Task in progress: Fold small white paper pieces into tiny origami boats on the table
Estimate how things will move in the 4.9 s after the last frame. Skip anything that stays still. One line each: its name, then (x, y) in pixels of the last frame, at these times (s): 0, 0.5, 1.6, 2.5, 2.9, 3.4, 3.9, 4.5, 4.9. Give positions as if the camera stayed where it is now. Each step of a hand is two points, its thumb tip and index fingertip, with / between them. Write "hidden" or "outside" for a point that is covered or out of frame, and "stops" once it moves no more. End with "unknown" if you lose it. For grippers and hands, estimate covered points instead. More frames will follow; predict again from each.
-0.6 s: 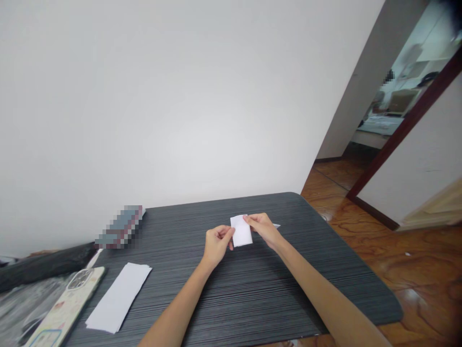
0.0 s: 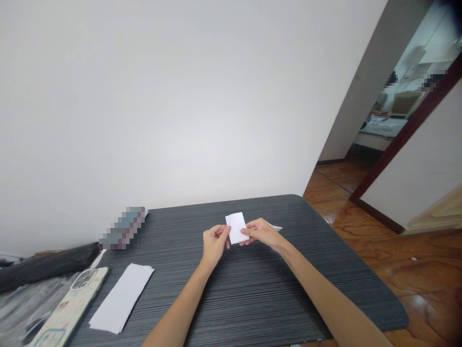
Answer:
white folded paper piece: (237, 227) (233, 225) (231, 243) (232, 236) (235, 227) (235, 235) stops
left hand: (232, 227)/(232, 232) (228, 225)/(229, 230) (227, 229)/(227, 235) (229, 229)/(230, 223) (231, 227)/(230, 229) (228, 230)/(230, 230) (241, 237)/(240, 226) (242, 232)/(241, 221) (237, 232)/(239, 232)
right hand: (240, 230)/(240, 237) (241, 234)/(241, 240) (237, 233)/(242, 247) (235, 235)/(239, 245) (240, 225)/(235, 230) (245, 233)/(239, 233) (241, 226)/(237, 228) (243, 232)/(244, 234) (240, 232)/(241, 236)

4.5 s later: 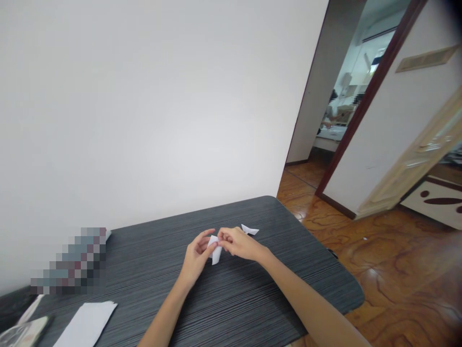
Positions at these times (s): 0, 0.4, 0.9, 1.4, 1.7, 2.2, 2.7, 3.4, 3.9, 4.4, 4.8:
left hand: (216, 244)/(215, 232) (211, 244)/(214, 243) (209, 245)/(212, 239) (211, 246)/(213, 241) (211, 246)/(213, 242) (205, 241)/(206, 238) (206, 242)/(207, 239) stops
right hand: (217, 243)/(219, 245) (214, 243)/(215, 248) (213, 243)/(215, 250) (214, 242)/(217, 250) (213, 243)/(217, 250) (211, 241)/(211, 235) (211, 242)/(213, 239) (215, 244)/(215, 245) stops

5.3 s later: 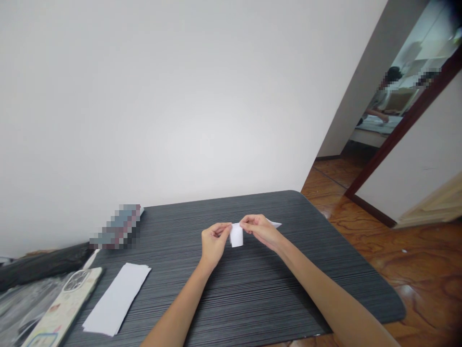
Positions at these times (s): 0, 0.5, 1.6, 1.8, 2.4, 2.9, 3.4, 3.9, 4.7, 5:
white folded paper piece: (237, 235) (242, 238) (238, 239) (238, 240) (242, 231) (232, 245) (231, 244) (234, 231) (229, 232) (233, 231)
left hand: (232, 227)/(233, 225) (237, 232)/(237, 234) (235, 228)/(234, 240) (236, 229)/(235, 239) (221, 221)/(226, 222) (234, 234)/(233, 242) (231, 233)/(225, 245) (222, 222)/(221, 231) (221, 221)/(226, 220) (226, 227)/(229, 222)
right hand: (239, 226)/(240, 227) (240, 229)/(241, 232) (239, 233)/(240, 241) (239, 233)/(239, 241) (243, 228)/(243, 237) (236, 237)/(237, 247) (235, 236)/(237, 246) (237, 227)/(239, 239) (235, 226)/(236, 237) (236, 224)/(235, 231)

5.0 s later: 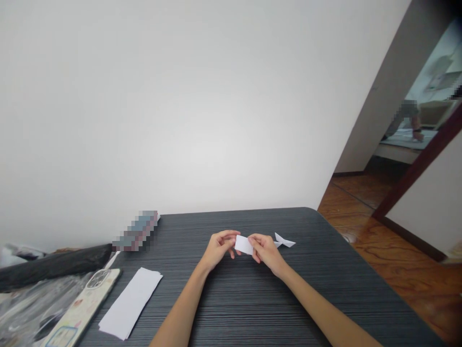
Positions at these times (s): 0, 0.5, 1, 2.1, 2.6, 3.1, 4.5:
left hand: (238, 240)/(241, 234) (239, 244)/(243, 234) (242, 250)/(243, 229) (239, 242)/(242, 239) (242, 243)/(244, 239) (243, 241)/(243, 239) (246, 244)/(247, 246)

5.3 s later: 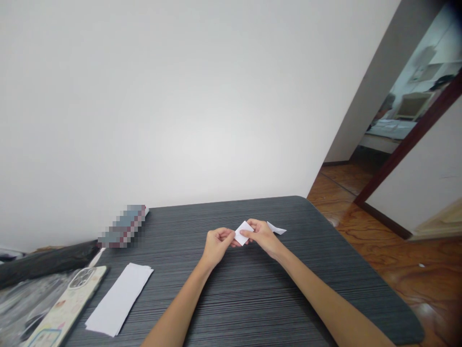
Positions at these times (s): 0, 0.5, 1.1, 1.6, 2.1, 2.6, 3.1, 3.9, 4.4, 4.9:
white folded paper piece: (243, 232) (243, 235) (241, 233) (239, 234) (242, 233) (239, 237) (235, 230) (233, 236) stops
left hand: (238, 233)/(238, 236) (239, 234)/(238, 238) (234, 232)/(238, 229) (232, 237)/(239, 233) (237, 234)/(241, 235) (233, 231)/(231, 232) (227, 225)/(228, 226) (227, 228)/(227, 229) (228, 229)/(231, 229) (230, 229)/(232, 230)
right hand: (240, 232)/(243, 232) (239, 235)/(242, 233) (242, 234)/(238, 221) (242, 231)/(239, 232) (240, 232)/(239, 238) (240, 232)/(234, 228) (236, 228)/(232, 229) (236, 233)/(229, 234) (240, 236)/(232, 238) (240, 234)/(233, 237)

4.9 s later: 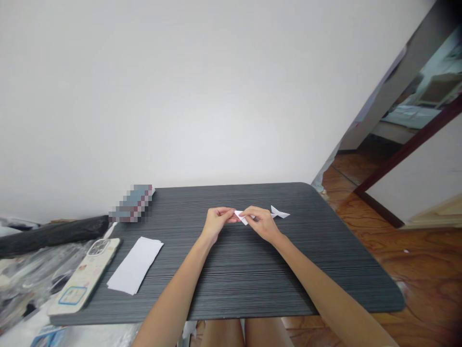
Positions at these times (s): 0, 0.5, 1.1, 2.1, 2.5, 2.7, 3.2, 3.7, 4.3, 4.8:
left hand: (237, 210)/(238, 211) (238, 211)/(240, 213) (239, 213)/(240, 213) (238, 214)/(240, 212) (242, 219)/(243, 224) (240, 218)/(244, 221) (233, 211)/(239, 207) (239, 212)/(245, 211) (237, 212)/(239, 210) (238, 212)/(238, 210)

